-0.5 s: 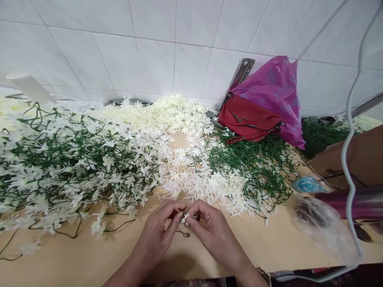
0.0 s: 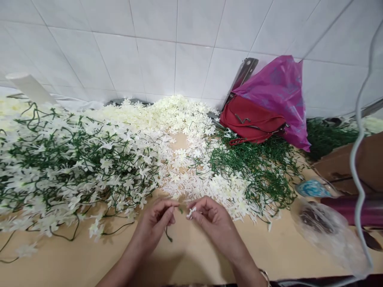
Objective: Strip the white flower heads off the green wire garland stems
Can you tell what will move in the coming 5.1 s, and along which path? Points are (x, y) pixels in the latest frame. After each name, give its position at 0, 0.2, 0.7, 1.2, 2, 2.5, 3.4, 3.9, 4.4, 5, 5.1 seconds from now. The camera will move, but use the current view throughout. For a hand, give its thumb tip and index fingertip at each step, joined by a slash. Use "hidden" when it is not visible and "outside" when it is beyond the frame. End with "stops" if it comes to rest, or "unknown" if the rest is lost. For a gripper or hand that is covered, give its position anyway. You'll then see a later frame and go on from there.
green wire stem: (168, 230) (161, 236) (168, 233) (171, 227) (171, 230) (171, 231) (168, 235) stops
white flower head: (191, 212) (196, 208) (187, 210) (188, 209) (187, 210) (185, 209) (184, 207) (183, 207) (181, 207) (184, 209) (184, 209)
left hand: (176, 206)/(179, 205) (178, 202)/(177, 205) (177, 204)/(178, 207) (178, 204)/(179, 206) (180, 208)/(182, 211) stops
right hand: (190, 211)/(194, 215) (195, 206)/(197, 210) (187, 206)/(188, 211) (187, 205)/(190, 210) (185, 207)/(188, 212) (184, 207)/(186, 211) (184, 206)/(184, 205) (183, 204)/(185, 207) (181, 205)/(184, 207) (185, 206)/(184, 205) (184, 206)/(185, 209)

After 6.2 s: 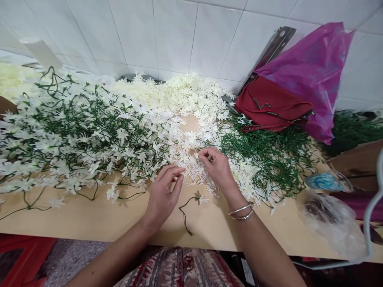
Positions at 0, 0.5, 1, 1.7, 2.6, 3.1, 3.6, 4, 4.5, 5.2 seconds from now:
left hand: (181, 176)/(185, 171) (182, 173)/(178, 173) (183, 170)/(173, 176) (182, 174)/(176, 178) (183, 172)/(178, 177) (184, 172)/(179, 176) (184, 173)/(182, 177) (180, 168)/(178, 166) (179, 167)/(175, 164) (180, 167)/(178, 163)
right hand: (200, 156)/(198, 159) (199, 159)/(198, 160) (206, 157)/(205, 160) (204, 156)/(203, 158) (190, 162)/(192, 160) (187, 165)/(191, 166) (187, 168)/(186, 173) (184, 168)/(184, 174) (198, 157)/(199, 153) (183, 168)/(184, 171)

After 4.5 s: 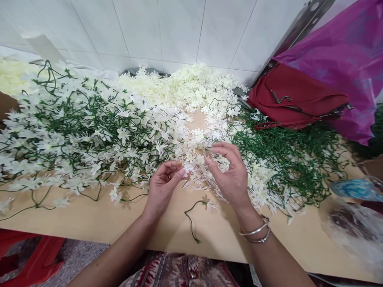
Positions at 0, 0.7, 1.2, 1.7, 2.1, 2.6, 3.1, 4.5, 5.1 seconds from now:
green wire stem: (187, 214) (187, 214) (187, 214) (196, 214) (186, 214) (179, 204) (177, 208) (177, 209) (179, 206)
white flower head: (187, 168) (187, 168) (190, 165) (210, 155) (207, 158) (194, 178) (193, 183) stops
left hand: (184, 170)/(180, 166) (185, 170)/(183, 165) (187, 174)/(181, 164) (200, 240)/(203, 244) (195, 193)/(195, 196) (186, 180)/(184, 183) (186, 182)/(185, 183) (187, 182)/(187, 185) (188, 181)/(187, 185)
right hand: (205, 160)/(207, 155) (189, 171)/(190, 175) (195, 168)/(197, 171) (211, 156)/(214, 151) (206, 160)/(210, 159) (194, 179)/(198, 178) (193, 184)/(195, 183) (190, 182)/(193, 183) (189, 180)/(192, 183)

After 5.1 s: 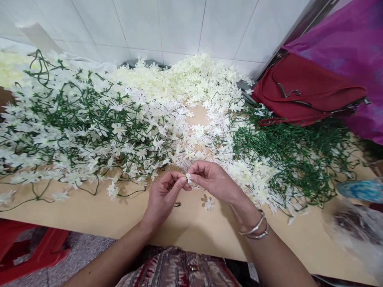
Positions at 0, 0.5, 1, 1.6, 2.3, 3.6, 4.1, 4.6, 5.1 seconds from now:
white flower head: (209, 204) (209, 204) (209, 204) (209, 204) (197, 189) (182, 177) (184, 175) (192, 176) (196, 175)
left hand: (185, 177)/(185, 181) (184, 179)/(186, 181) (183, 175)/(185, 180) (126, 167)/(107, 149) (194, 191)/(197, 191) (180, 176)/(181, 173) (182, 178)/(185, 173) (186, 184)/(190, 175) (183, 187)/(186, 176)
right hand: (186, 176)/(190, 179) (187, 177)/(190, 177) (182, 174)/(188, 176) (210, 186)/(211, 188) (199, 193)/(200, 193) (187, 180)/(186, 178) (187, 181)/(179, 179) (193, 175)/(193, 177) (198, 175)/(207, 177)

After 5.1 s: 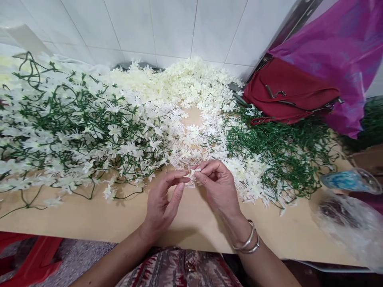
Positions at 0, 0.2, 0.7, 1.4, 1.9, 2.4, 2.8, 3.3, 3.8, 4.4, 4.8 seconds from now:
white flower head: (193, 174) (197, 171) (213, 165) (234, 157) (198, 174) (193, 176) (189, 177) (189, 175) (193, 174) (190, 175) (195, 193)
green wire stem: hidden hidden (217, 145) (208, 132) (180, 194) (179, 194) (178, 196) (178, 196) (181, 194) (178, 196) (177, 207)
left hand: (181, 186)/(184, 175) (181, 182)/(184, 173) (208, 143)/(211, 141) (202, 129)/(202, 128) (186, 171)/(186, 171) (186, 175)/(188, 177) (187, 176)/(188, 179) (186, 176)/(187, 178) (185, 174)/(187, 173) (186, 175)/(188, 176) (186, 191)/(188, 193)
right hand: (195, 173)/(203, 175) (195, 172)/(202, 168) (215, 163)/(214, 164) (230, 156)/(231, 156) (197, 172)/(200, 170) (192, 175)/(196, 174) (189, 176)/(194, 176) (188, 175)/(193, 177) (196, 171)/(196, 166) (189, 175)/(193, 176) (202, 190)/(204, 190)

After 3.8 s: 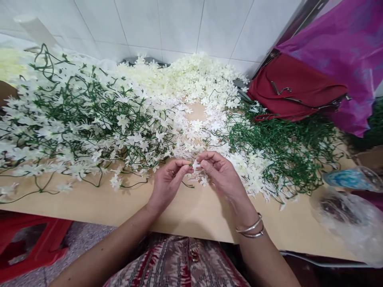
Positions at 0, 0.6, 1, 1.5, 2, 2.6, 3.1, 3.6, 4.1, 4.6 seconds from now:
white flower head: (196, 165) (193, 167) (197, 183) (192, 202) stops
green wire stem: (184, 183) (181, 185) (180, 194) (168, 204) stops
white flower head: hidden hidden hidden (199, 177) (193, 169) (188, 162) (192, 165) (190, 166) (195, 165) (194, 164)
left hand: (188, 166)/(189, 165) (189, 167)/(190, 168) (188, 182)/(190, 184) (192, 178)/(200, 175) (188, 170)/(190, 169) (186, 163)/(184, 167) (189, 170)/(189, 173) (188, 170)/(189, 170) (191, 168)/(193, 169) (189, 170)/(192, 168)
right hand: (199, 162)/(198, 158) (192, 166)/(195, 168) (204, 181)/(206, 181) (207, 183)/(204, 186) (201, 167)/(201, 168) (209, 169)/(207, 173) (195, 166)/(200, 163) (194, 167)/(190, 165) (193, 164)/(195, 166) (197, 165)/(196, 167)

